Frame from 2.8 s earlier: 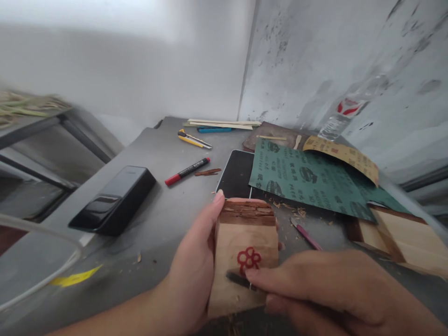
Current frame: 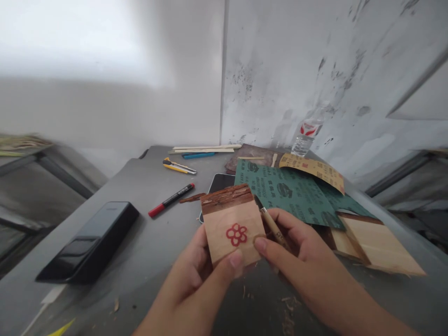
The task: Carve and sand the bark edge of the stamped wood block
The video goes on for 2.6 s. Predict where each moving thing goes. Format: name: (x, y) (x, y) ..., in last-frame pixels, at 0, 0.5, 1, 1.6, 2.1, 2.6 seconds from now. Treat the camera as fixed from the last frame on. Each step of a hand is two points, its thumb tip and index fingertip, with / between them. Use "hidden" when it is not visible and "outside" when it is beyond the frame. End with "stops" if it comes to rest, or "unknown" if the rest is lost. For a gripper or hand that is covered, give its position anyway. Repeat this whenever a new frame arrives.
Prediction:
wood block with red flower stamp: (233, 227) (232, 233) (221, 219) (230, 229) (223, 224) (228, 238)
wooden-handled carving knife: (273, 227) (272, 231) (257, 269) (232, 333) hidden hidden
large green-backed sandpaper sheet: (286, 193) (286, 193) (286, 193) (287, 193) (327, 192) (289, 209)
left hand: (243, 244)/(237, 213) (229, 227)/(237, 212) (229, 227)/(231, 212) (216, 216)/(230, 212) (208, 209)/(232, 203) (223, 219)/(238, 208)
right hand: (246, 249)/(247, 226) (252, 239)/(249, 229) (260, 225)/(251, 223) (264, 216)/(256, 204) (303, 211)/(279, 176) (269, 258)/(235, 219)

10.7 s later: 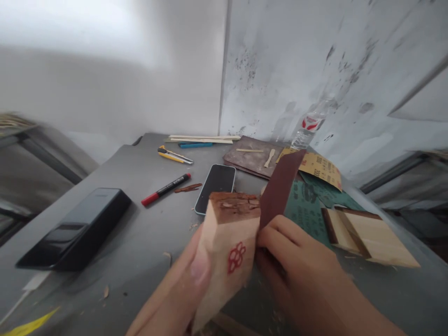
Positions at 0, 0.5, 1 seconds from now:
right hand: (266, 247)/(251, 262) (263, 238)/(251, 243) (283, 205)/(295, 175)

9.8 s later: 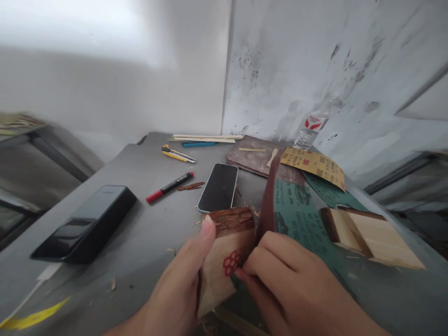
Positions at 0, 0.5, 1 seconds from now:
large green-backed sandpaper sheet: (290, 219) (288, 221) (292, 205)
right hand: (255, 273)/(248, 288) (239, 274)/(245, 288) (267, 242)/(272, 265)

